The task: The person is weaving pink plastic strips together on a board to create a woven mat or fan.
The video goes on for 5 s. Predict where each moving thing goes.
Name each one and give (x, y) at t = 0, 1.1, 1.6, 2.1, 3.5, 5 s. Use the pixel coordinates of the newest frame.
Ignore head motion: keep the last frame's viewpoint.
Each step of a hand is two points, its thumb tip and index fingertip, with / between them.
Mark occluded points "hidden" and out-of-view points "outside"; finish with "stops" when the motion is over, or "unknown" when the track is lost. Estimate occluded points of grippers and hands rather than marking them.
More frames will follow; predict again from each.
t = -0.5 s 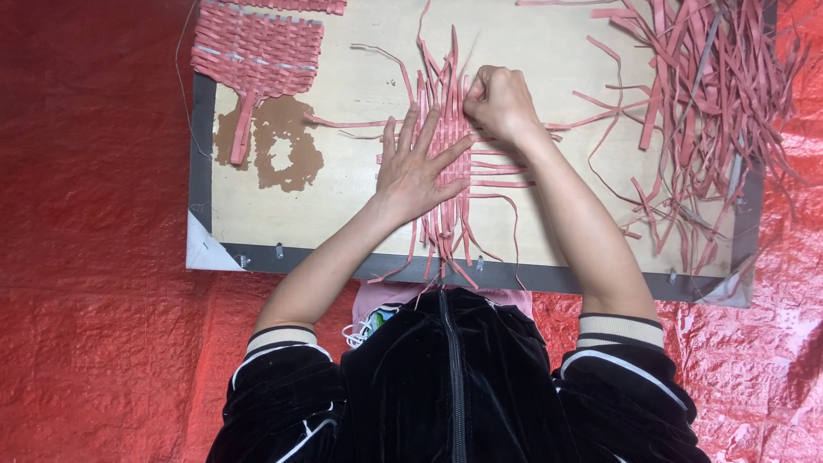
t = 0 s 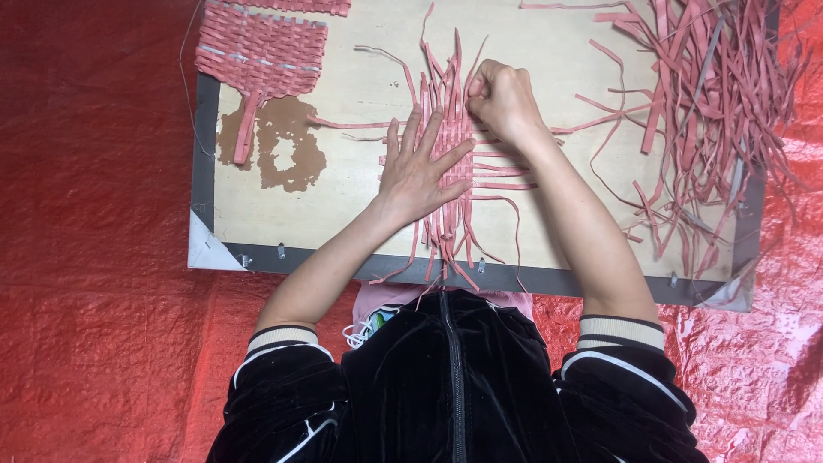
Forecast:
long thin pink plastic strip: (516, 207) (516, 207) (516, 207) (512, 206) (513, 200) (532, 189)
right hand: (479, 103)/(477, 99) (479, 91)/(473, 84) (479, 125)/(474, 118) (485, 194)/(488, 188) (512, 203)/(522, 202) (655, 74)/(651, 67)

